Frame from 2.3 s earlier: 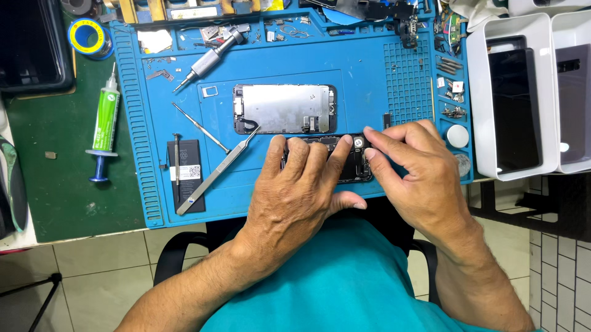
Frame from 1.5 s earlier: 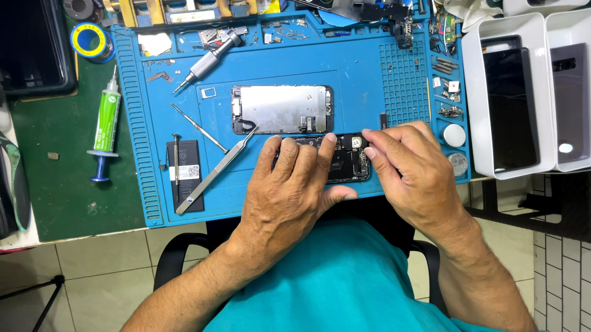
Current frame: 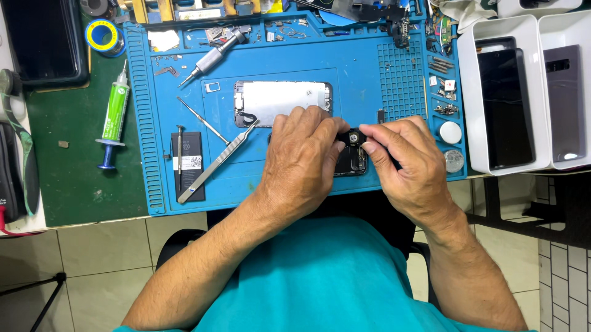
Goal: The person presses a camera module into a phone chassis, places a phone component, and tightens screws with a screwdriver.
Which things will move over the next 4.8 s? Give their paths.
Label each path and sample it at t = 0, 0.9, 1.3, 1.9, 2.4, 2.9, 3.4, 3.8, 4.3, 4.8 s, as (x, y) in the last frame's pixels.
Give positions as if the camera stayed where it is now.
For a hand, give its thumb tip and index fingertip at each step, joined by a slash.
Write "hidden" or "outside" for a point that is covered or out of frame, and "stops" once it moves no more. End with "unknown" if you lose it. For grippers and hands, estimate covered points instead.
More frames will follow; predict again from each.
left hand: (340, 146)/(342, 129) (341, 140)/(343, 127) (342, 134)/(343, 124) (336, 132)/(339, 135) (336, 132)/(340, 135) (337, 134)/(347, 127) (333, 131)/(348, 126) (331, 134)/(344, 132) (335, 133)/(344, 133) (338, 136)/(349, 132)
right hand: (365, 141)/(362, 126) (364, 141)/(360, 124) (382, 137)/(370, 122) (381, 138)/(362, 135) (377, 142)/(360, 133) (373, 141)/(361, 134) (376, 139)/(364, 133) (378, 143)/(390, 104) (375, 144)/(395, 98) (370, 145)/(402, 89)

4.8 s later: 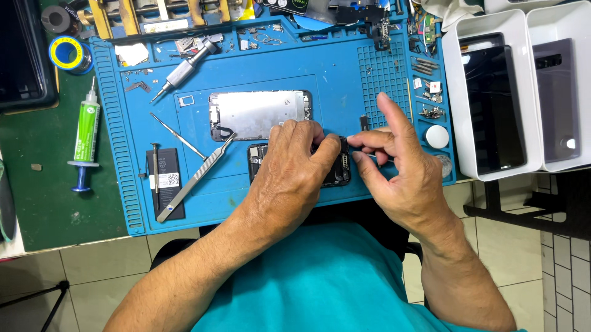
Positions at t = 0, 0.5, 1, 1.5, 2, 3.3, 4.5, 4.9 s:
metal tweezers: (197, 178) (197, 178) (197, 178) (197, 178) (197, 178) (207, 165) (190, 177) (190, 177)
left hand: (320, 149)/(331, 145) (315, 147)/(329, 150) (328, 150)/(335, 146) (310, 157)/(329, 143) (308, 157)/(328, 145) (208, 171)/(200, 155) (323, 176)/(329, 146) (322, 176)/(327, 146)
right hand: (355, 155)/(383, 97) (355, 152)/(383, 96) (346, 149)/(377, 90) (346, 146)/(376, 82) (346, 148)/(372, 85) (346, 147)/(364, 83) (353, 152)/(346, 142) (344, 147)/(345, 146)

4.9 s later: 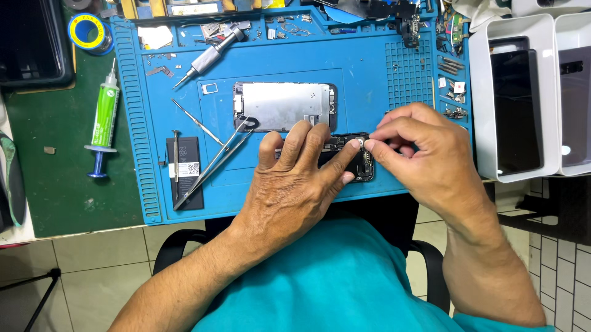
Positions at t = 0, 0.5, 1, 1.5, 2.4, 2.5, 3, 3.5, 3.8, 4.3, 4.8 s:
left hand: (348, 170)/(356, 140) (354, 175)/(363, 150) (354, 178)/(366, 151) (354, 175)/(366, 154) (353, 177)/(367, 153) (353, 177)/(365, 153) (353, 179)/(366, 154) (349, 170)/(360, 141) (350, 169)/(361, 142) (363, 183)/(360, 142) (366, 186)/(361, 142)
right hand: (368, 143)/(370, 141) (364, 143)/(371, 143) (364, 144)/(371, 145) (365, 143)/(371, 146) (367, 143)/(371, 148) (366, 142)/(372, 147) (366, 142)/(371, 147) (367, 143)/(370, 143) (380, 142)/(375, 135) (449, 132)/(444, 125) (514, 131)/(514, 110)

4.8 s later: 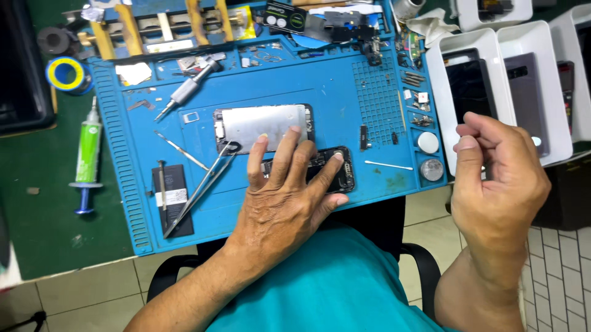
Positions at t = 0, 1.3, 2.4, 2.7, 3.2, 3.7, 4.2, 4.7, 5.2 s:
silver precision screwdriver: (187, 89) (174, 96) (438, 150) (433, 167) (438, 166) (449, 137) (436, 130) (440, 134) (401, 179)
left hand: (347, 196)/(337, 156) (332, 216)/(314, 169) (337, 204)/(325, 161) (346, 201)/(336, 159) (346, 196)/(339, 155) (346, 193)/(338, 154) (345, 192)/(338, 153) (343, 192)/(336, 154) (347, 201)/(335, 155)
right hand: (472, 135)/(470, 117) (174, 94)/(175, 83) (443, 158)/(440, 134) (430, 169)/(426, 146) (417, 167)/(450, 141) (430, 134)/(473, 112) (418, 131)/(457, 105) (423, 132)/(463, 110) (395, 179)/(414, 178)

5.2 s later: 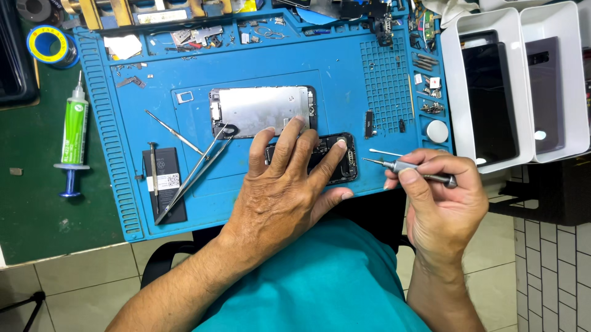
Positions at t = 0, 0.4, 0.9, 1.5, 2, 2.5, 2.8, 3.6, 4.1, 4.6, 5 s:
silver precision screwdriver: (410, 170) (394, 175) (392, 176) (393, 176) (394, 177) (380, 165) (362, 164) (366, 161) (451, 117) (454, 113) (448, 114)
right hand: (403, 170)/(423, 170) (387, 176)/(401, 170) (384, 177)/(400, 171) (387, 176)/(400, 172) (387, 175)/(400, 172) (360, 162)/(370, 159) (364, 155)/(369, 152) (358, 179)/(350, 126) (429, 111)/(441, 99) (438, 107)/(450, 100) (433, 108)/(444, 101)

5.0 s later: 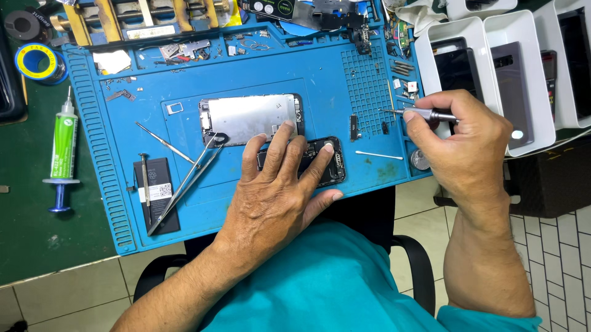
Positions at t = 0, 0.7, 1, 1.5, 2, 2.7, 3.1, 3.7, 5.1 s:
silver precision screwdriver: (425, 114) (387, 158) (375, 169) (372, 169) (371, 170) (370, 169) (370, 169) (375, 168) (366, 163)
right hand: (411, 109)/(420, 102) (380, 164)/(392, 157) (368, 171)/(381, 167) (363, 172)/(376, 167) (362, 172)/(375, 168) (361, 171)/(372, 168) (361, 169)/(373, 166) (366, 168)/(377, 165) (359, 162)/(365, 160)

